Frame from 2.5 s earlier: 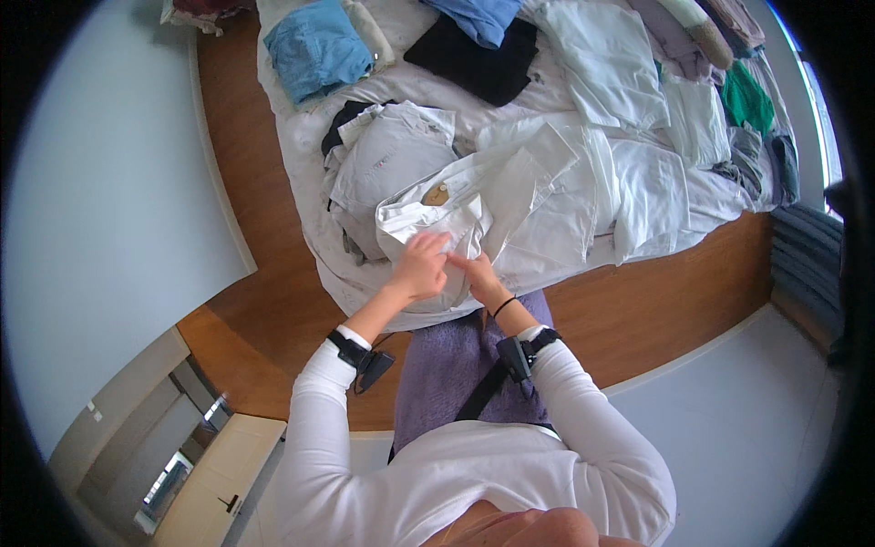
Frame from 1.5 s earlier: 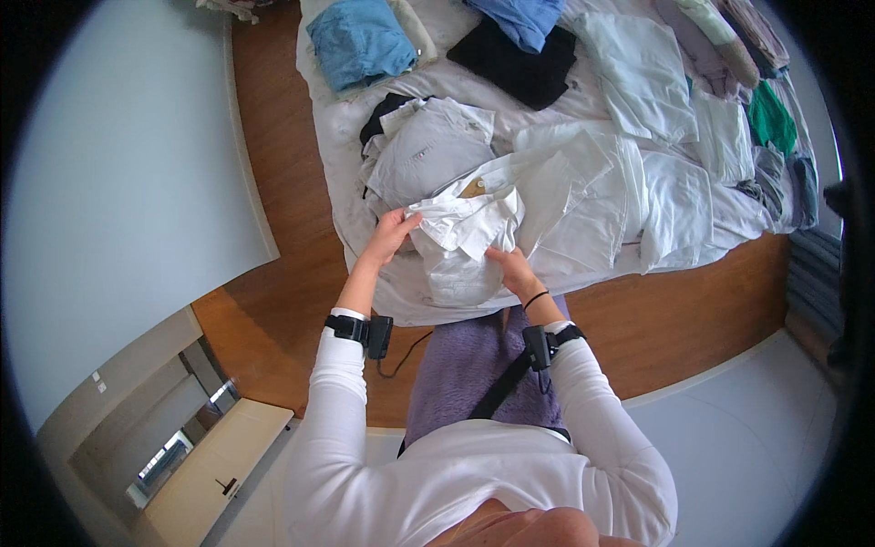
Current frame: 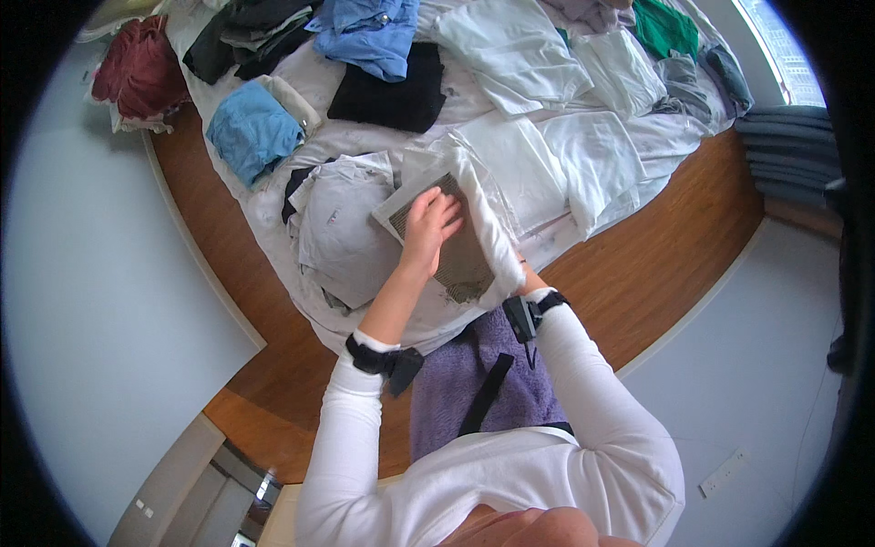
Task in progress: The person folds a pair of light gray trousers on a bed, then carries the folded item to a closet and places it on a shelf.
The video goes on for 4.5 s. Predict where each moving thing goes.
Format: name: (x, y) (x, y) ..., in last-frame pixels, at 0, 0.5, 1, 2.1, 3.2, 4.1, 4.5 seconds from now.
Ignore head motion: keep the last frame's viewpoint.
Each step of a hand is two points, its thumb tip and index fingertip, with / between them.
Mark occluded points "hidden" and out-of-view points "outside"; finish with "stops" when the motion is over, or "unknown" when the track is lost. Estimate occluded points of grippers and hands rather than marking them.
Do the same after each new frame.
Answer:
white garment with dark checked panel: (462, 239) (453, 216) (455, 214) (487, 211) (485, 171) stops
light gray button-up garment: (344, 235) (344, 235) (344, 235) (344, 235) (351, 238) (437, 255) (418, 259)
left hand: (441, 200)/(441, 188) (417, 169)/(400, 170) (379, 139)/(376, 157) (444, 213)/(471, 198) (334, 226)/(304, 221) (389, 246)/(364, 234) (341, 216)/(317, 217)
right hand: (473, 228)/(455, 227) (497, 184)/(473, 191) (502, 205)/(513, 199) (525, 199)/(514, 183) (554, 159)/(553, 129) (504, 276)/(501, 259) (536, 318)/(531, 294)

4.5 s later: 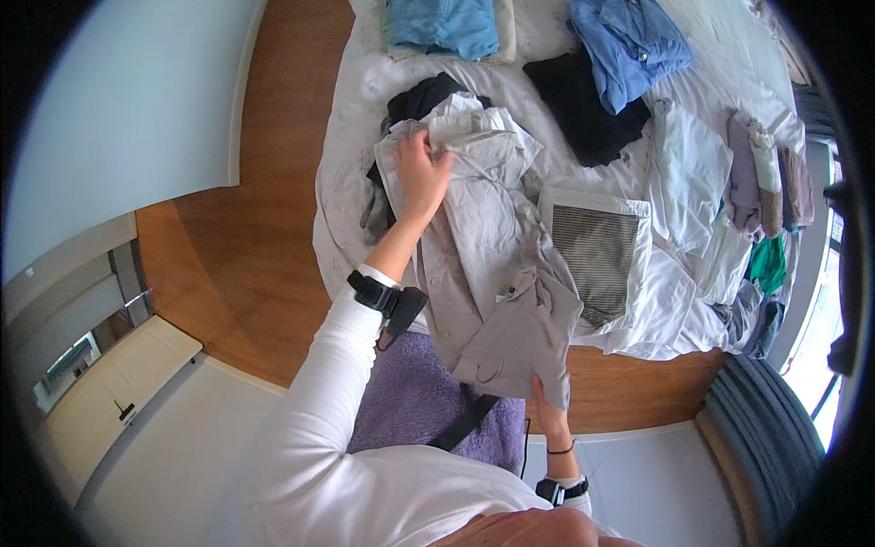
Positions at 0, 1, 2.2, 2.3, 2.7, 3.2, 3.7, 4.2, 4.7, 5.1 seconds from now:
light gray button-up garment: (495, 267) (511, 245) (509, 244) (509, 244) (524, 271) (523, 263) (525, 267) (542, 273) (549, 269) (555, 287)
left hand: (448, 156)/(426, 136) (451, 180)/(440, 152) (420, 156)/(412, 137) (428, 168)/(423, 145) (488, 271)/(492, 256) (479, 201)/(475, 169) (375, 184)/(374, 186) (496, 269)/(505, 234) (483, 267)/(512, 254) (517, 293)/(526, 252)
right hand: (531, 383)/(542, 361) (571, 342)/(577, 326) (569, 344)/(571, 330) (569, 344)/(571, 330) (569, 343)/(571, 331) (585, 355)/(588, 342) (629, 347)/(632, 336) (622, 342)/(626, 333) (611, 345)/(619, 334) (613, 363)/(625, 354)

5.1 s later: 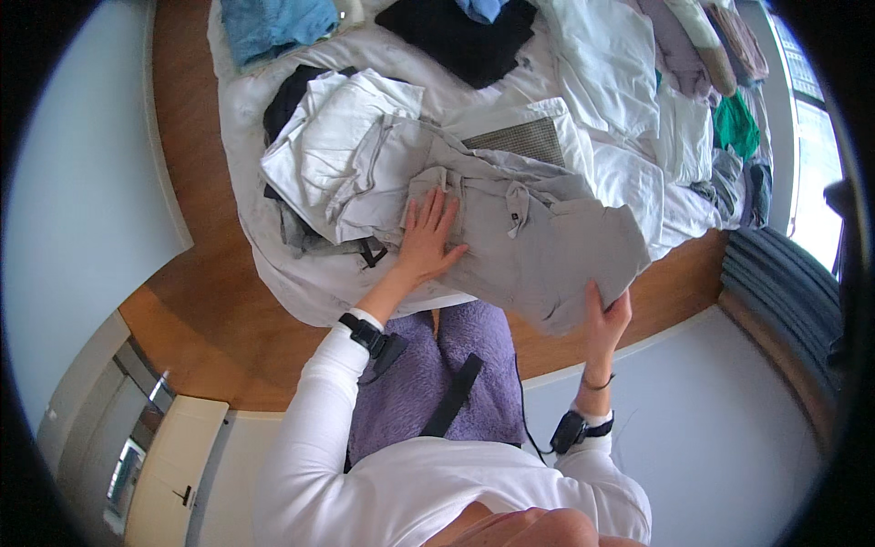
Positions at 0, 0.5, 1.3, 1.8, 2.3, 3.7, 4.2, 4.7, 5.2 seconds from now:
light gray button-up garment: (492, 226) (440, 213) (461, 213) (466, 204) (449, 202) (407, 191) (410, 200) (429, 187) (412, 204)
left hand: (462, 245)/(454, 200) (502, 258)/(517, 234) (433, 239)/(434, 213) (435, 220)/(432, 190) (475, 248)/(472, 201) (285, 234)/(274, 227) (288, 239)/(291, 226) (415, 227)/(388, 170) (289, 262)/(301, 232)
right hand: (590, 285)/(600, 271) (478, 284)/(524, 238) (471, 223)/(473, 189) (497, 231)/(535, 205) (537, 229)/(542, 212) (551, 167)/(560, 150) (365, 218)/(383, 179) (390, 194)/(390, 181) (332, 263)/(321, 232)

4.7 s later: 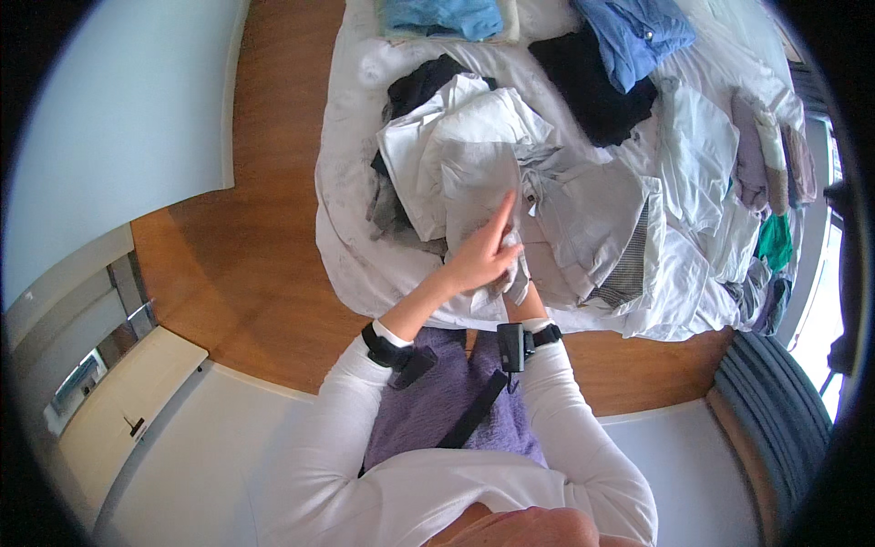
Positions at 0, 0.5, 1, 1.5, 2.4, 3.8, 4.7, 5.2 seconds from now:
light gray button-up garment: (533, 219) (518, 229) (497, 223) (543, 219) (526, 227) (479, 222) (531, 222) (553, 285)
left hand: (517, 251)/(512, 191) (378, 241)/(393, 214) (346, 223)/(358, 209) (519, 270)/(500, 224) (451, 270)/(452, 252) (363, 237)/(367, 228) (441, 285)/(450, 295) (589, 307)/(597, 298)
right hand: (488, 211)/(489, 198) (434, 259)/(424, 224) (393, 250)/(402, 204) (507, 210)/(481, 202) (458, 170)/(482, 155) (566, 232)/(601, 227) (590, 249)/(612, 234) (600, 401)/(605, 391)

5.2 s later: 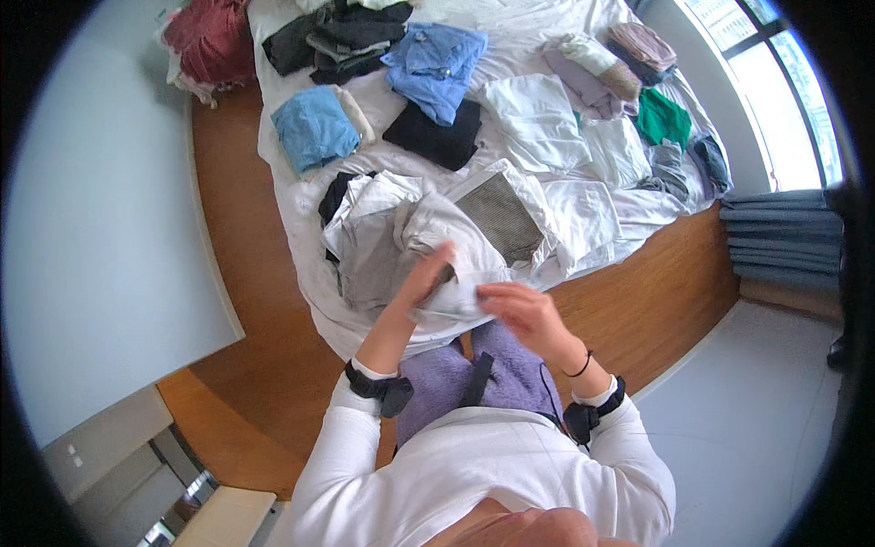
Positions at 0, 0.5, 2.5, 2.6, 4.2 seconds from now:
light gray button-up garment: (417, 253) (538, 456) (570, 505) (582, 518) (617, 500)
left hand: (453, 254)/(464, 250) (575, 479)/(557, 436) outside outside unknown
right hand: (510, 307)/(493, 293) (588, 432)/(587, 416) (643, 477)/(626, 470) (635, 511)/(617, 498) (775, 417)/(781, 387)

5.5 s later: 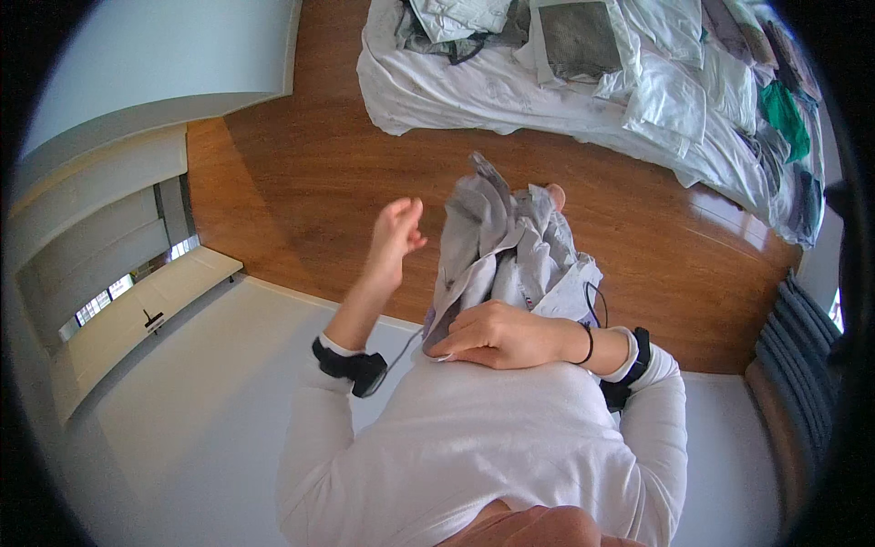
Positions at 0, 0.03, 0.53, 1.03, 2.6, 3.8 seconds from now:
light gray button-up garment: (509, 257) (508, 255) (526, 267) (363, 236) (223, 229) (172, 293)
left hand: (415, 207)/(422, 214) (422, 215)/(425, 230) (476, 242)/(480, 249) (191, 283)/(202, 249) unknown
right hand: (456, 361)/(439, 356) (457, 361)/(441, 356) (477, 357)/(456, 352) (477, 340)/(459, 336) (582, 116)/(592, 100) (441, 192)/(427, 168)

